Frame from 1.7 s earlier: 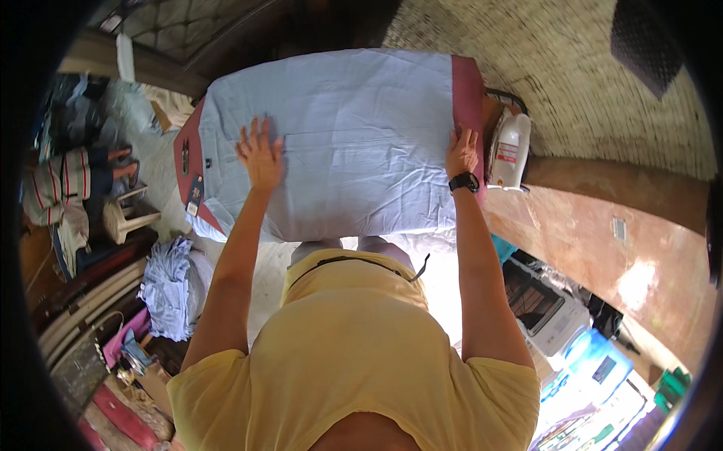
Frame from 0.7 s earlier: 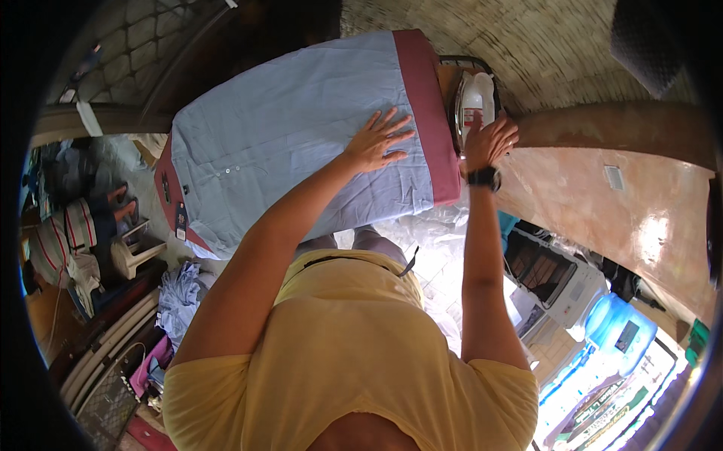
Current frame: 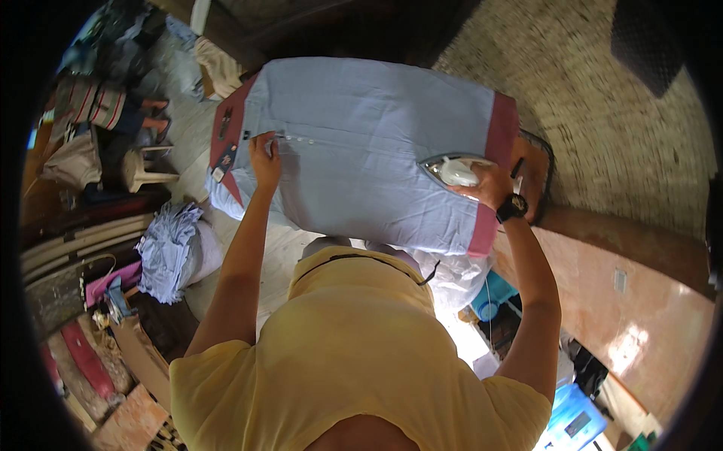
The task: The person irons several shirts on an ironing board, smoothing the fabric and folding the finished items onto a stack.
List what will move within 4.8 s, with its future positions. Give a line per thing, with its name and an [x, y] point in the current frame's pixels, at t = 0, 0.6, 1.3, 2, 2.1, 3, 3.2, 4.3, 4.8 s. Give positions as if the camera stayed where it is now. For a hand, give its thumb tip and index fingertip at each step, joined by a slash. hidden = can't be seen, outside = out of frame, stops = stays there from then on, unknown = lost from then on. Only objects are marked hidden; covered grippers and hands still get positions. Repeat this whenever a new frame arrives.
white clothes iron: [461, 174] [472, 173] [467, 173] [463, 176] [461, 174] [449, 169] [449, 169] [454, 164] [452, 161]
left hand: [273, 143]/[272, 135] [275, 130]/[266, 126] [415, 144]/[417, 142] [417, 146]/[416, 146] [417, 145]/[416, 145] [270, 149]/[262, 145] [268, 149]/[259, 146] [267, 123]/[257, 129] [274, 120]/[265, 116]
right hand: [454, 187]/[468, 165] [463, 182]/[479, 167] [459, 185]/[478, 171] [451, 187]/[472, 175] [451, 186]/[472, 174] [442, 177]/[463, 165] [442, 173]/[461, 163] [449, 161]/[467, 157] [445, 160]/[463, 155]

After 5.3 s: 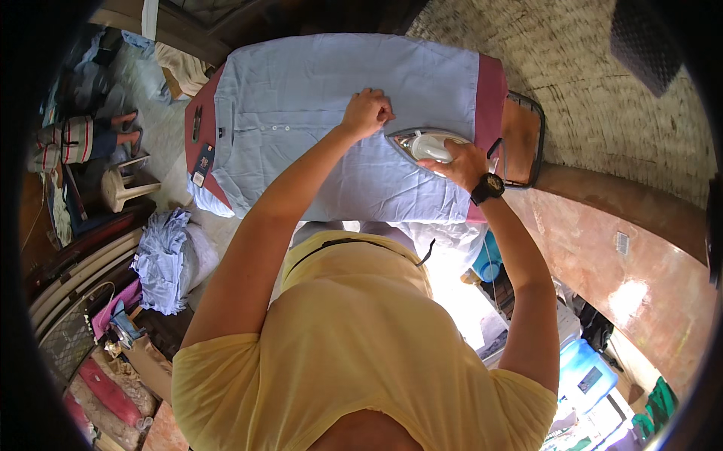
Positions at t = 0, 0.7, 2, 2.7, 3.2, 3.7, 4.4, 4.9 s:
white clothes iron: [430, 149] [437, 139] [436, 135] [435, 135] [435, 135] [428, 135] [383, 123] [345, 132]
left hand: [388, 115]/[386, 116] [239, 136]/[230, 134] [254, 141]/[241, 135] [249, 114]/[238, 121] [238, 117]/[232, 119] stops
right hand: [422, 163]/[445, 148] [428, 147]/[446, 131] [429, 143]/[447, 128] [431, 138]/[449, 129] [432, 135]/[447, 133] [421, 142]/[439, 131] [373, 126]/[396, 118] [332, 144]/[362, 130]

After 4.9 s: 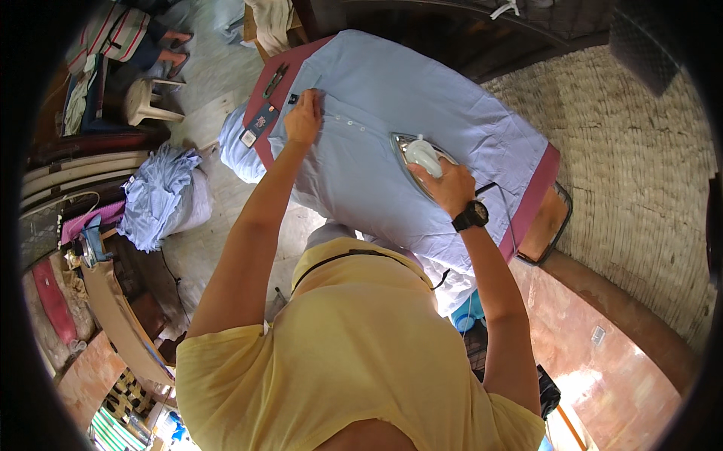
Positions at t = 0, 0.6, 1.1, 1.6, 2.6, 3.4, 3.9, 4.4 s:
white clothes iron: [424, 162] [401, 152] [367, 103] [358, 98] [366, 104] [323, 157] [395, 160] [422, 157]
left hand: [316, 98]/[315, 94] [318, 97]/[318, 93] [315, 95]/[311, 93] [309, 116]/[302, 114] [308, 120]/[310, 112] [299, 123]/[303, 114] [313, 120]/[302, 114] [312, 116]/[301, 113]
right hand: [411, 168]/[436, 166] [391, 160]/[417, 153] [355, 111]/[377, 99] [348, 105]/[367, 90] [346, 108]/[374, 101] [301, 141]/[310, 151] [379, 160]/[394, 161] [411, 165]/[425, 157]

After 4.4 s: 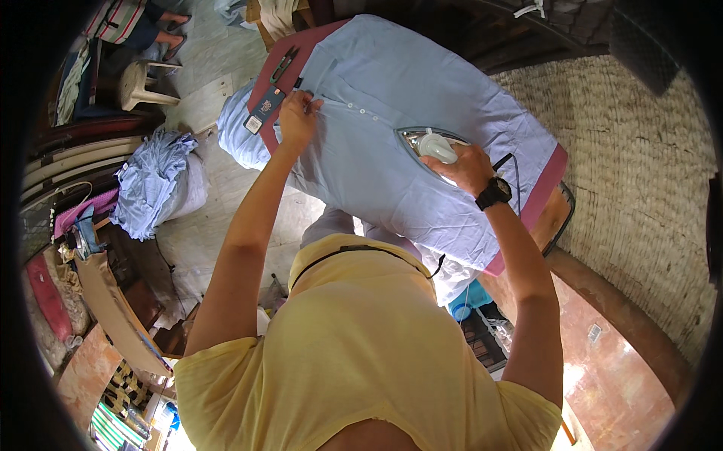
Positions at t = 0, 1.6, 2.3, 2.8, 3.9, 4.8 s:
white clothes iron: [437, 152] [416, 122] [417, 122] [405, 108] [436, 149] [506, 200]
left hand: [321, 102]/[309, 99] [335, 84]/[328, 76] [357, 95]/[361, 91] [358, 90]/[357, 85] [382, 136]/[391, 112] [449, 178]/[463, 167]
right hand: [426, 160]/[439, 152] [401, 127]/[418, 121] [405, 123]/[419, 117] [386, 117]/[402, 104] [421, 148]/[434, 159] [499, 208]/[508, 200]

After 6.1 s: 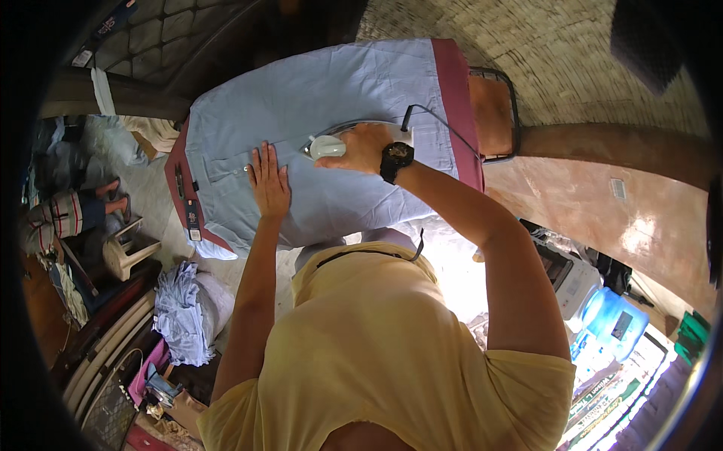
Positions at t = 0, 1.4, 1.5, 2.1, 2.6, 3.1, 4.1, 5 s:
white clothes iron: [345, 144] [323, 149] [309, 154] [259, 188] [263, 199] [289, 168] [396, 139] [499, 120]
left hand: [283, 167]/[272, 146] [221, 189]/[215, 194] [220, 187]/[215, 192] [241, 181]/[237, 165] [241, 186]/[238, 165] [253, 175]/[249, 153] [270, 172]/[261, 150] [372, 190]/[381, 177]
right hand: [326, 169]/[342, 147] [313, 159]/[333, 140] [302, 167]/[319, 145] [258, 197]/[281, 180] [253, 206]/[278, 198] [283, 167]/[314, 165] [392, 130]/[403, 137] [491, 93]/[505, 108]

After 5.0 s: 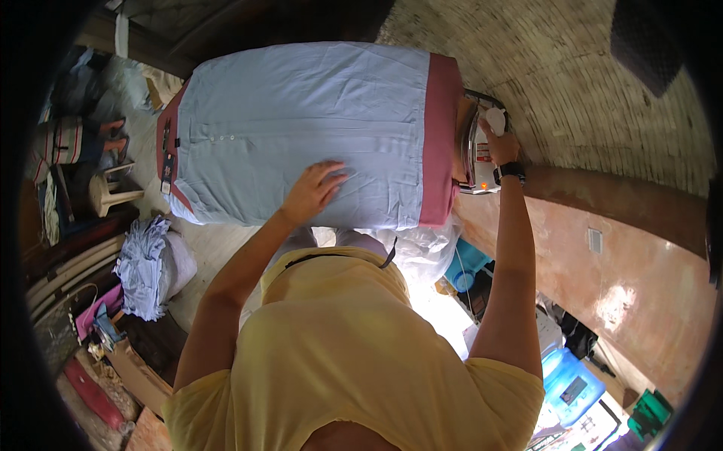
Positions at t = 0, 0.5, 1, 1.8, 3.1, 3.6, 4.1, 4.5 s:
light blue buttoned shirt: [303, 135] [303, 135] [303, 135] [306, 144] [311, 119] stops
left hand: [330, 186]/[341, 174] [223, 180]/[222, 167] [212, 142]/[213, 129] [199, 102]/[187, 96] [208, 80]/[199, 68] [206, 152]/[197, 154] [212, 179]/[204, 185] [210, 129]/[199, 131]
right hand: [482, 120]/[496, 139] [486, 129]/[498, 151] [487, 121]/[503, 142] [419, 126]/[434, 124] [442, 79]/[454, 81] [417, 180]/[426, 185] [431, 195]/[441, 194] [424, 147]/[436, 136]

